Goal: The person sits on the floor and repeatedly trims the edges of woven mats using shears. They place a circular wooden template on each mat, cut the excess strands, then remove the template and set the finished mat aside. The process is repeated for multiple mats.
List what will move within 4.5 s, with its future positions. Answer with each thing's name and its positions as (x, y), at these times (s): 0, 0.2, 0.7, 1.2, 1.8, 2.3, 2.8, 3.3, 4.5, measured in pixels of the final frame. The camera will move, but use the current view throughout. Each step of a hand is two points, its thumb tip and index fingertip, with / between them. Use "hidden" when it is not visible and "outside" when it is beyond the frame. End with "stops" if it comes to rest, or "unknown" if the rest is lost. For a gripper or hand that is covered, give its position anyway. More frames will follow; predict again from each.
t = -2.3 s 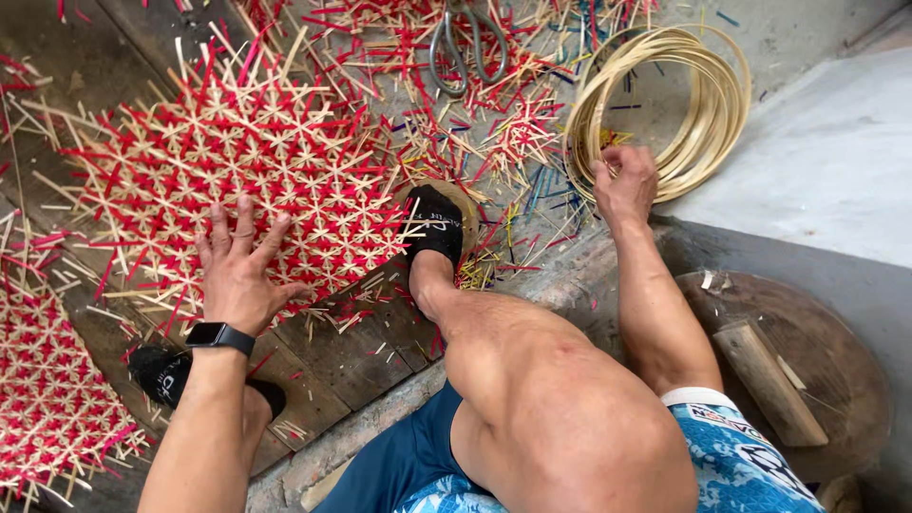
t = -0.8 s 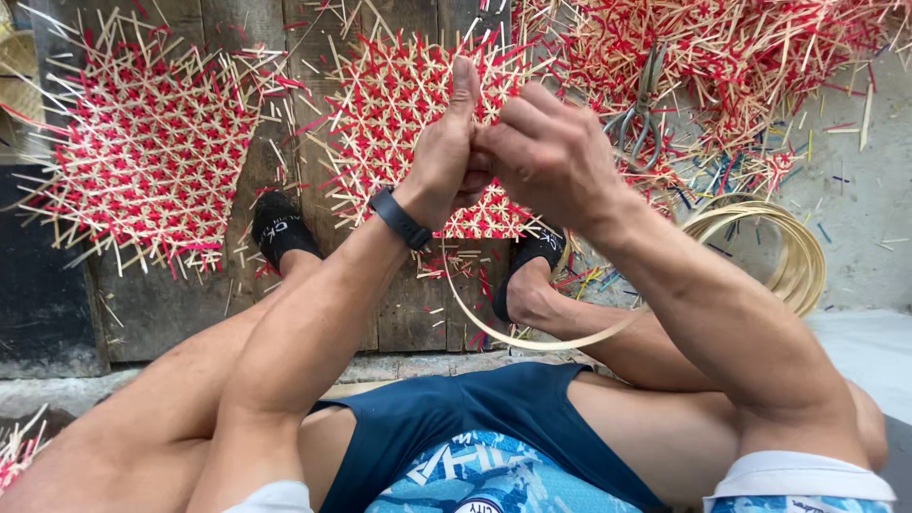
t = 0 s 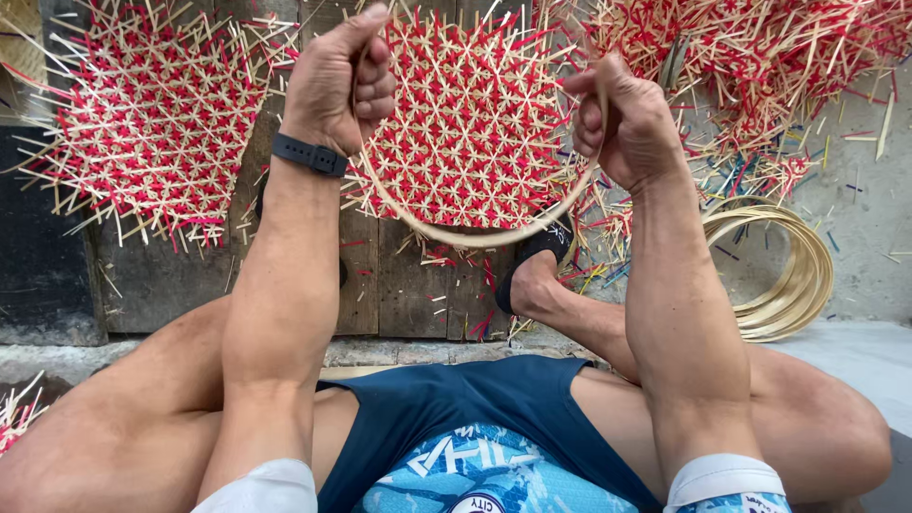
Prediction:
thin bamboo hoop: (477, 121) (459, 94) (455, 137) (452, 135) (454, 129) (459, 137) (460, 118) (458, 126) hidden
large metal shears: (673, 68) (673, 68) (673, 68) (673, 68) (673, 68) (673, 68) (673, 68) (673, 68) (665, 105)
left hand: (374, 8)/(367, 56) (335, 32)/(355, 48) (384, 133)/(380, 121) (382, 135)/(377, 129) (389, 130)/(381, 126) unknown
right hand: (619, 61)/(581, 90) (578, 87)/(571, 83) (526, 135)/(525, 117) (520, 123)/(525, 117) (522, 121)/(523, 118) (434, 198)/(443, 132) (453, 108)/(470, 81) (505, 25)/(512, 53) (641, 140)/(652, 136)

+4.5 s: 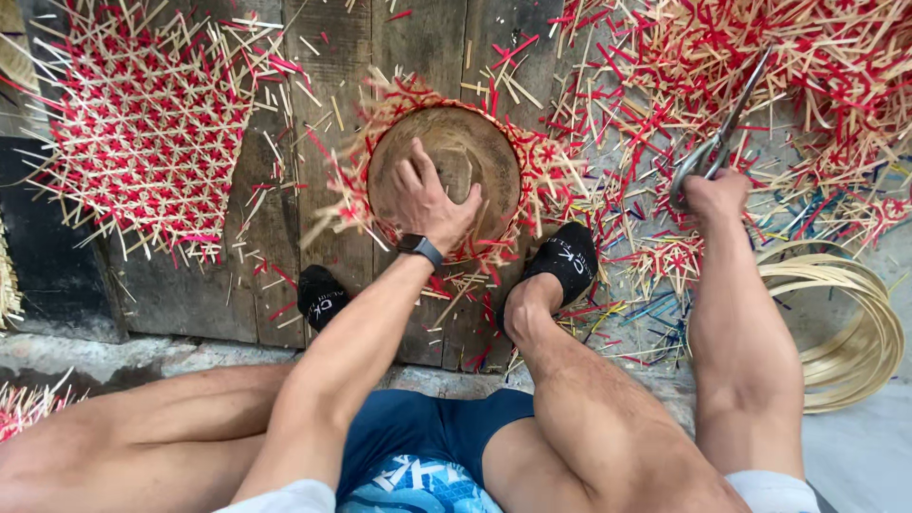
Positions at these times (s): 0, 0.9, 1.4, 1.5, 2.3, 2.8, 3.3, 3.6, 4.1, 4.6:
red and cream woven mat: (445, 177) (468, 180) (480, 183) (477, 182) (481, 183) (483, 193) (479, 198) (483, 192) (483, 195) (479, 199)
round wooden template: (445, 178) (469, 177) (481, 180) (478, 180) (482, 180) (485, 194) (482, 197) (484, 192) (485, 198) (481, 200)
large metal shears: (717, 145) (579, 172) (565, 150) (562, 147) (580, 167) (556, 155) (556, 155) (568, 154) (559, 154) (548, 148)
left hand: (481, 187)/(417, 129) (498, 204)/(462, 138) (482, 223)/(488, 146) (477, 223)/(491, 149) (517, 219)/(480, 148) (501, 235)/(503, 167) (481, 246)/(506, 185) (509, 212)/(444, 150) (493, 229)/(469, 152) (482, 239)/(480, 159)
right hand: (683, 176)/(699, 171) (588, 192)/(616, 182) (584, 170)/(616, 159) (591, 166)/(613, 158) (584, 191)/(629, 177) (588, 176)/(614, 165) (586, 168)/(608, 156) (587, 173)/(621, 153) (585, 174)/(614, 146) (576, 172)/(601, 150)

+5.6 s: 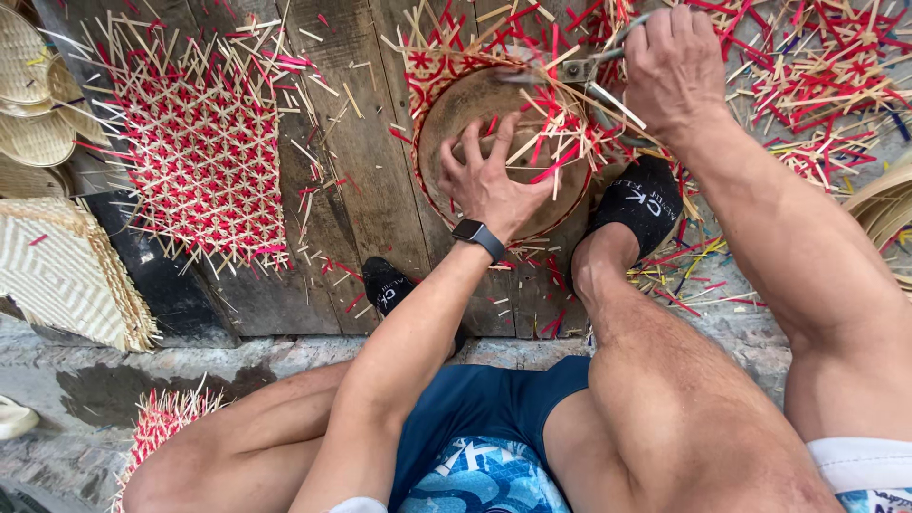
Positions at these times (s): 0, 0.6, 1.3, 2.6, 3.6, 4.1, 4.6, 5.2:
red and cream woven mat: (502, 148) (503, 152) (506, 151) (509, 177) (518, 156) (512, 152) (520, 94) (555, 50)
thin bamboo hoop: (503, 154) (503, 158) (506, 151) (509, 177) (518, 156) (512, 152) (520, 94) (562, 59)
round wooden template: (503, 154) (503, 158) (506, 154) (509, 180) (517, 157) (513, 152) (522, 94) (570, 90)
large metal shears: (584, 70) (606, 71) (577, 62) outside stops
left hand: (553, 177)/(513, 116) (533, 218)/(541, 143) (544, 186)/(532, 108) (538, 59)/(533, 35) (481, 55)/(466, 45) (435, 137)/(427, 133) (477, 164)/(481, 159) (502, 160)/(477, 102)
right hand: (640, 75)/(656, 47) (655, 81)/(670, 60) (628, 61)/(647, 35) (599, 125)/(632, 100) (587, 148)/(599, 137) (596, 149)/(597, 144) (583, 143)/(579, 144) (594, 84)/(569, 75)

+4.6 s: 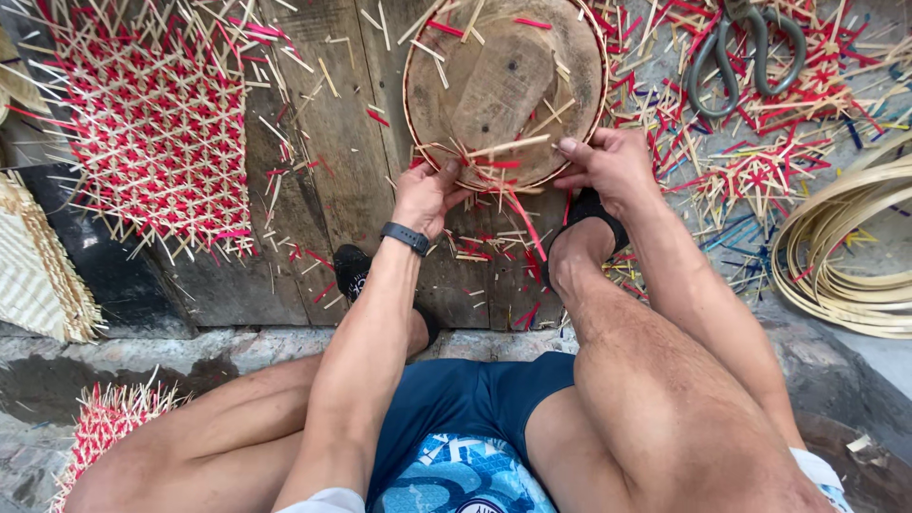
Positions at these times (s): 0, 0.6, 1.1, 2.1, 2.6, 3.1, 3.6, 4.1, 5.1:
red and cream woven mat: (504, 88) (553, 48) (426, 52) hidden hidden hidden hidden hidden hidden
red and cream woven mat: (160, 140) (160, 140) (160, 140) (160, 140) (160, 140) (106, 127) (454, 95) (459, 89) (467, 115)
thin bamboo hoop: (504, 88) (559, 58) (426, 52) hidden hidden hidden hidden hidden hidden
round wooden template: (504, 88) (559, 88) (687, 111) (591, 113) (483, 76) (483, 76) hidden hidden hidden
left hand: (457, 156)/(460, 151) (491, 155)/(468, 94) (314, 77)/(351, 49) (474, 80)/(507, 96) (277, 121)/(219, 99) (172, 111)/(160, 98) (466, 227)/(474, 193) (452, 202)/(486, 116) (440, 213)/(462, 129)
right hand: (563, 141)/(559, 141) (583, 84)/(556, 72) (718, 67)/(662, 42) (666, 67)/(598, 50) (573, 102)/(558, 99) outside (576, 98)/(586, 74) (570, 104)/(580, 88) outside

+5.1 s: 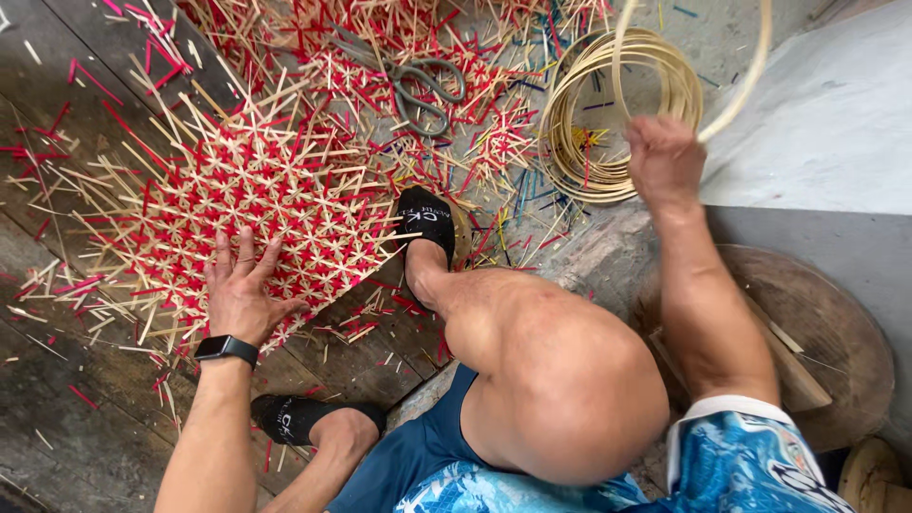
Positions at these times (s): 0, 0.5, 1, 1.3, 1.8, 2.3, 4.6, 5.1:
red and cream woven mat: (256, 221) (256, 221) (256, 221) (256, 221) (256, 221) (256, 221) (239, 215) (250, 213)
thin bamboo hoop: (693, 50) (289, 109) (190, 188) (161, 184) (217, 205) (264, 215) (251, 211) (263, 213)
left hand: (308, 305)/(277, 236) (91, 177)/(157, 148) (13, 264)/(54, 268) (17, 280)/(54, 277) (104, 280)/(117, 256) (200, 260)/(179, 250) unknown
right hand: (627, 132)/(631, 129) (446, 41)/(426, 44) (275, 64)/(242, 55) (310, 77)/(305, 127) (309, 136)/(303, 125) (315, 162)/(307, 149) (214, 151)/(221, 125) (220, 108)/(241, 125)

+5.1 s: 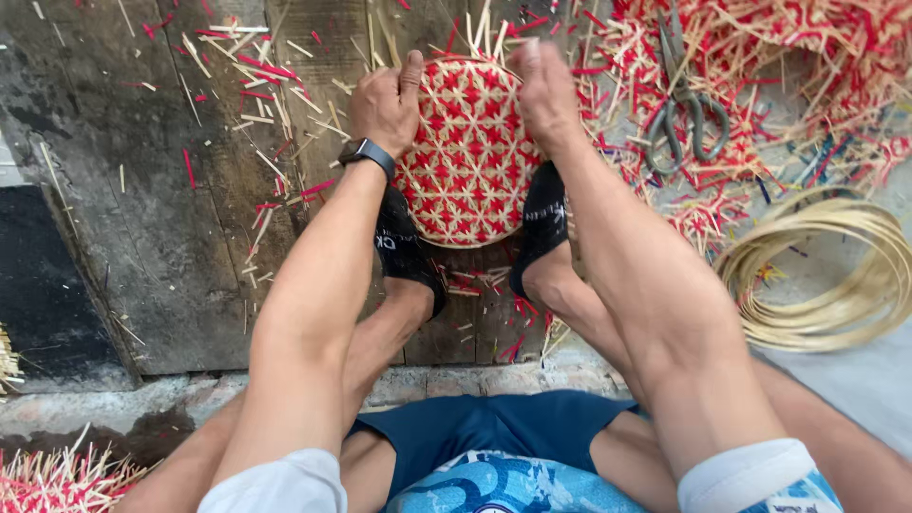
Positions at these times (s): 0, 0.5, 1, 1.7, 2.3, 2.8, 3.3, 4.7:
red and cream woven mat: (465, 150) (470, 168) (479, 182) (500, 168) (491, 169) (507, 174) (509, 184) (515, 195)
thin bamboo hoop: (465, 151) (463, 144) hidden hidden hidden hidden hidden (495, 194)
round wooden template: hidden hidden (461, 159) (482, 163) (476, 164) (490, 170) (493, 181) (495, 194)
large metal shears: (681, 97) (681, 97) (681, 97) (688, 172) (583, 152) (605, 142) (583, 127) (580, 133)
left hand: (423, 38)/(409, 80) (469, 92)/(413, 84) (427, 236)/(436, 221) (506, 204)/(498, 125) (529, 183)/(479, 122) (524, 208)/(515, 145) (510, 232)/(528, 172) (490, 239)/(524, 157)
right hand: (525, 33)/(514, 55) outside (663, 155)/(685, 143) (650, 196)/(681, 199) (584, 176)/(613, 164) (610, 153)/(636, 144) (616, 129)/(631, 127) (592, 142)/(620, 120)

